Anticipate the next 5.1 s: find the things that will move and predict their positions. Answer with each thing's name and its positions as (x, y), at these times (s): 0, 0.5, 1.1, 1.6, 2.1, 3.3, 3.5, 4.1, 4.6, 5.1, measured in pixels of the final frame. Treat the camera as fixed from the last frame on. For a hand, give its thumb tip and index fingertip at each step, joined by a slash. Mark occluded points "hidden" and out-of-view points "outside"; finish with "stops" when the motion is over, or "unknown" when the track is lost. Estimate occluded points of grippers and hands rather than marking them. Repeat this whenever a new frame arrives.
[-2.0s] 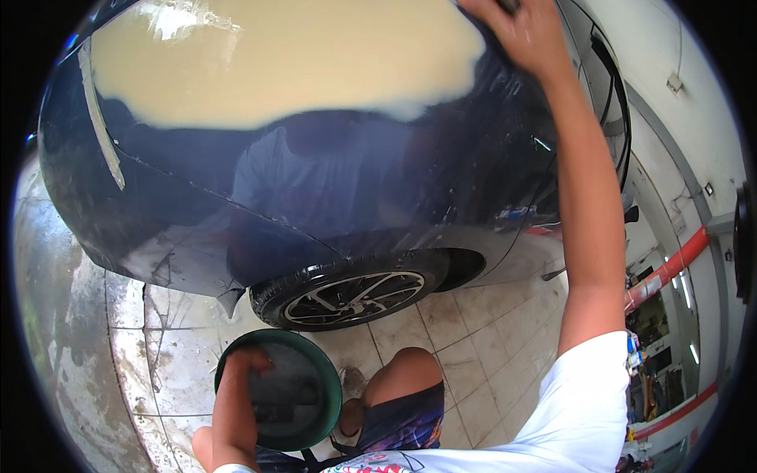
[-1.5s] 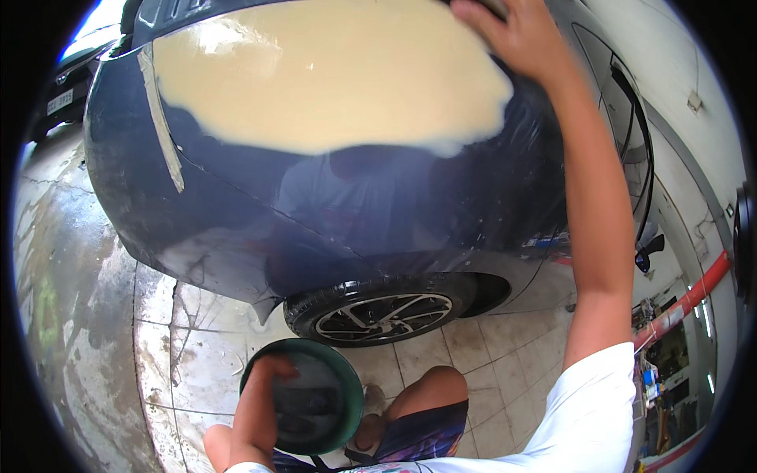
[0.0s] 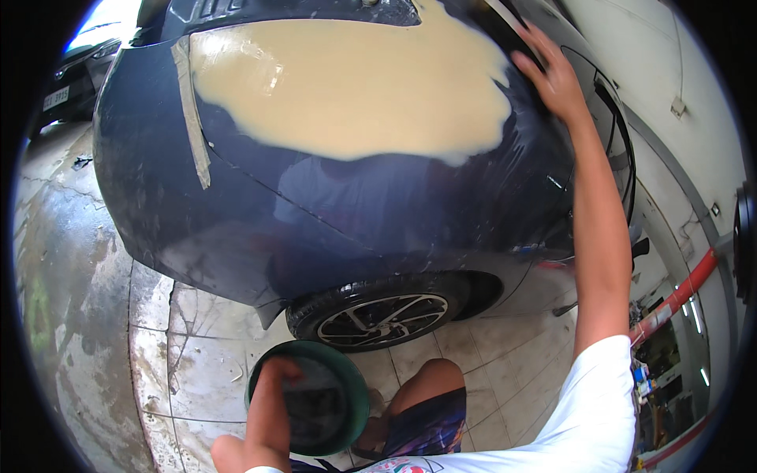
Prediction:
left hand: (302, 379)/(297, 382) (305, 376)/(305, 379) (309, 372)/(307, 377) (311, 371)/(313, 374) (309, 371)/(309, 376) (299, 378)/(300, 380) stops
right hand: (500, 45)/(502, 17) (487, 36)/(492, 7) outside outside outside (465, 31)/(476, 5) (451, 11)/outside outside outside (426, 9)/outside

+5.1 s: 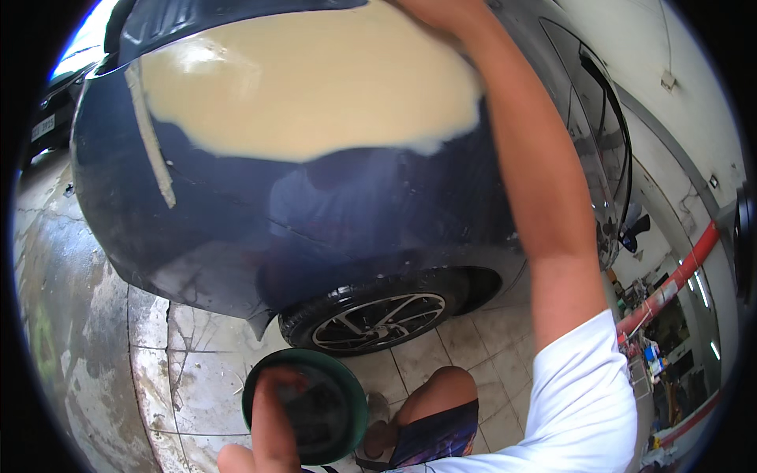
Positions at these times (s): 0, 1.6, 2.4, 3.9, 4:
white sanding block: hidden outside (397, 5) (455, 25) (430, 7)
black sandpaper sheet: hidden (404, 11) (394, 21) (445, 49) (417, 29)
left hand: (303, 386)/(304, 386) (288, 363)/(286, 361) (343, 249)/(337, 246) (347, 415)/(345, 415) (348, 414)/(346, 414)
right hand: outside (413, 25)/outside (416, 43)/(402, 13) (439, 48)/(426, 18) (430, 42)/(418, 11)

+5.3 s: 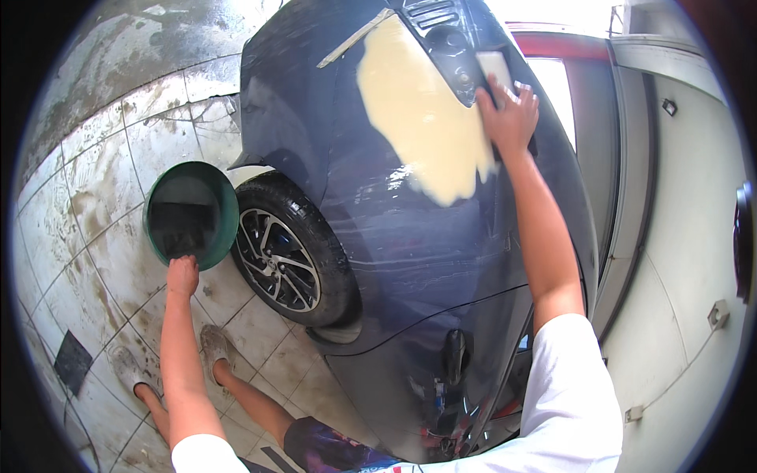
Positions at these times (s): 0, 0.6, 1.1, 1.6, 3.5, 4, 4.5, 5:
white sanding block: (498, 80) (470, 60) (191, 302) (185, 273) hidden hidden hidden (248, 364)
black sandpaper sheet: (486, 90) (458, 61) (186, 336) (176, 300) (194, 243) (229, 328) (264, 377) (244, 373)
left hand: (194, 266)/(191, 266) (152, 297)/(162, 303) (170, 288)/(171, 307) (180, 267)/(165, 268) (178, 215)/(205, 222) (220, 316)/(232, 319) (254, 369)/(245, 365) (230, 377)/(234, 372)
right hand: (480, 103)/(492, 85) (437, 92)/(464, 62) (188, 302)/(196, 289) (213, 256)/(205, 254) (454, 108)/(450, 104) (326, 260)/(333, 234) (284, 377)/(269, 364) (261, 382)/(260, 369)

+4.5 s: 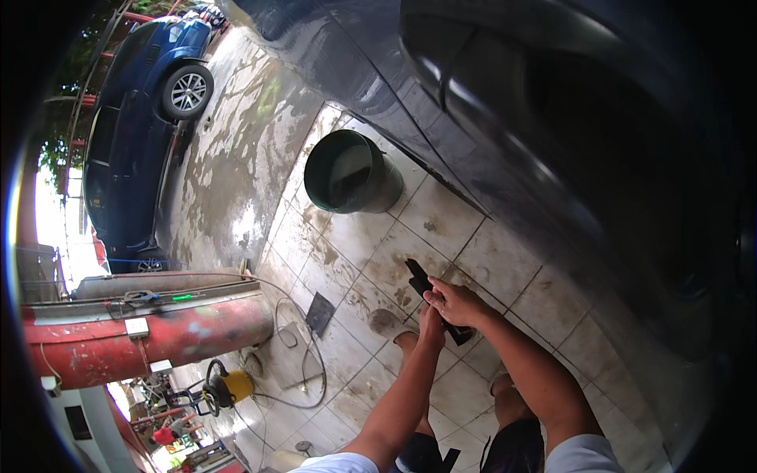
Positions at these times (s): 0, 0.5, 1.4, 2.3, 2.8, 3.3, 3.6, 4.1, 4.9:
white sanding block: hidden (418, 284) (416, 278) outside outside outside outside outside outside
black sandpaper sheet: (435, 300) (411, 296) (407, 290) outside outside outside outside outside outside
left hand: (432, 292)/(439, 291) (399, 300)/(415, 297) (386, 299)/(403, 293) (319, 230)/(323, 230) (356, 245)/(363, 244) (403, 298)/(406, 293) stops
right hand: (423, 294)/(430, 282) (415, 303)/(429, 290) (417, 322)/(420, 291) outside outside outside stops

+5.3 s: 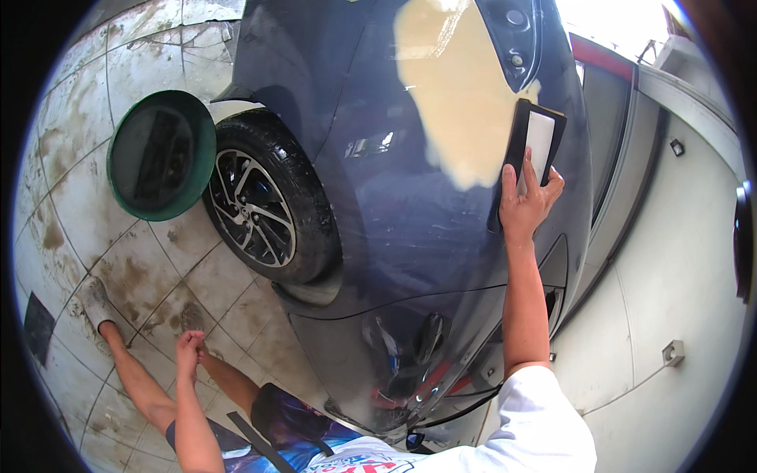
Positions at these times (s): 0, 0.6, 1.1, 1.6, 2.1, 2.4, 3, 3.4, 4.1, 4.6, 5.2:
white sanding block: (537, 150) (543, 83) (533, 136) (541, 58) (291, 230) (235, 262) (164, 221) (143, 227) (135, 187) (136, 175) (141, 178)
black sandpaper sheet: (517, 148) (522, 82) (511, 134) (526, 68) (282, 236) (225, 247) (160, 221) (140, 224) (113, 197) (114, 190) (119, 184)
left hand: (196, 335)/(200, 333) (196, 332)/(199, 330) (198, 325)/(202, 325) (151, 338)/(154, 340) (130, 234)/(136, 223) (127, 185)/(125, 184) (143, 164)/(143, 154) (168, 140)/(161, 140) (134, 183)/(119, 177) (132, 168)/(128, 155) (139, 170)/(132, 172)
right hand: (511, 148)/(529, 129) (512, 116)/(529, 97) (507, 138)/(526, 119) (518, 74)/(534, 54) (277, 220)/(286, 192) (231, 234)/(214, 243) (169, 205)/(153, 216) (145, 189)/(149, 205) (139, 201)/(144, 213) (132, 196)/(139, 204) (125, 197)/(129, 206)

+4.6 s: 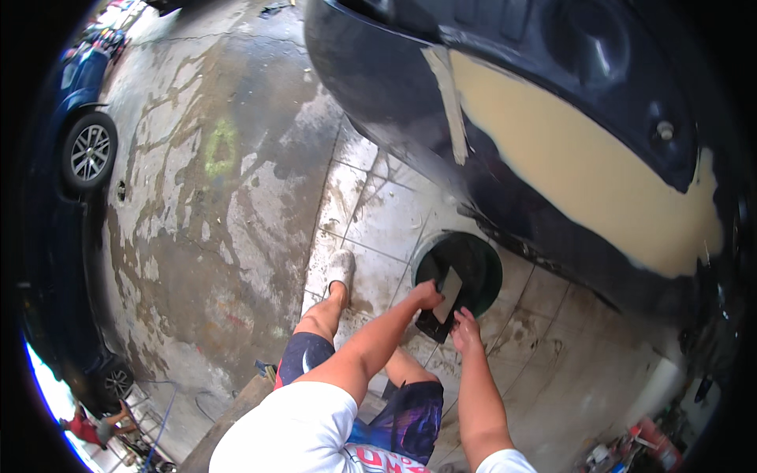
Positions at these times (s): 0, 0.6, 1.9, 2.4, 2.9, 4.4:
white sanding block: (447, 294) (449, 271) hidden hidden hidden (447, 273)
black sandpaper sheet: (438, 313) (435, 288) (465, 285) (472, 277) (480, 281) (490, 283)
left hand: (442, 298)/(432, 285) (444, 274)/(439, 275) (477, 273)/(479, 279) (465, 243)/(458, 244) (470, 248)/(473, 240) (480, 267)/(489, 257)
right hand: (453, 312)/(460, 304) (445, 292)/(452, 290) (467, 281)/(494, 280) (497, 306)/(508, 299) (499, 309)/(510, 301) (486, 269)/(491, 263)

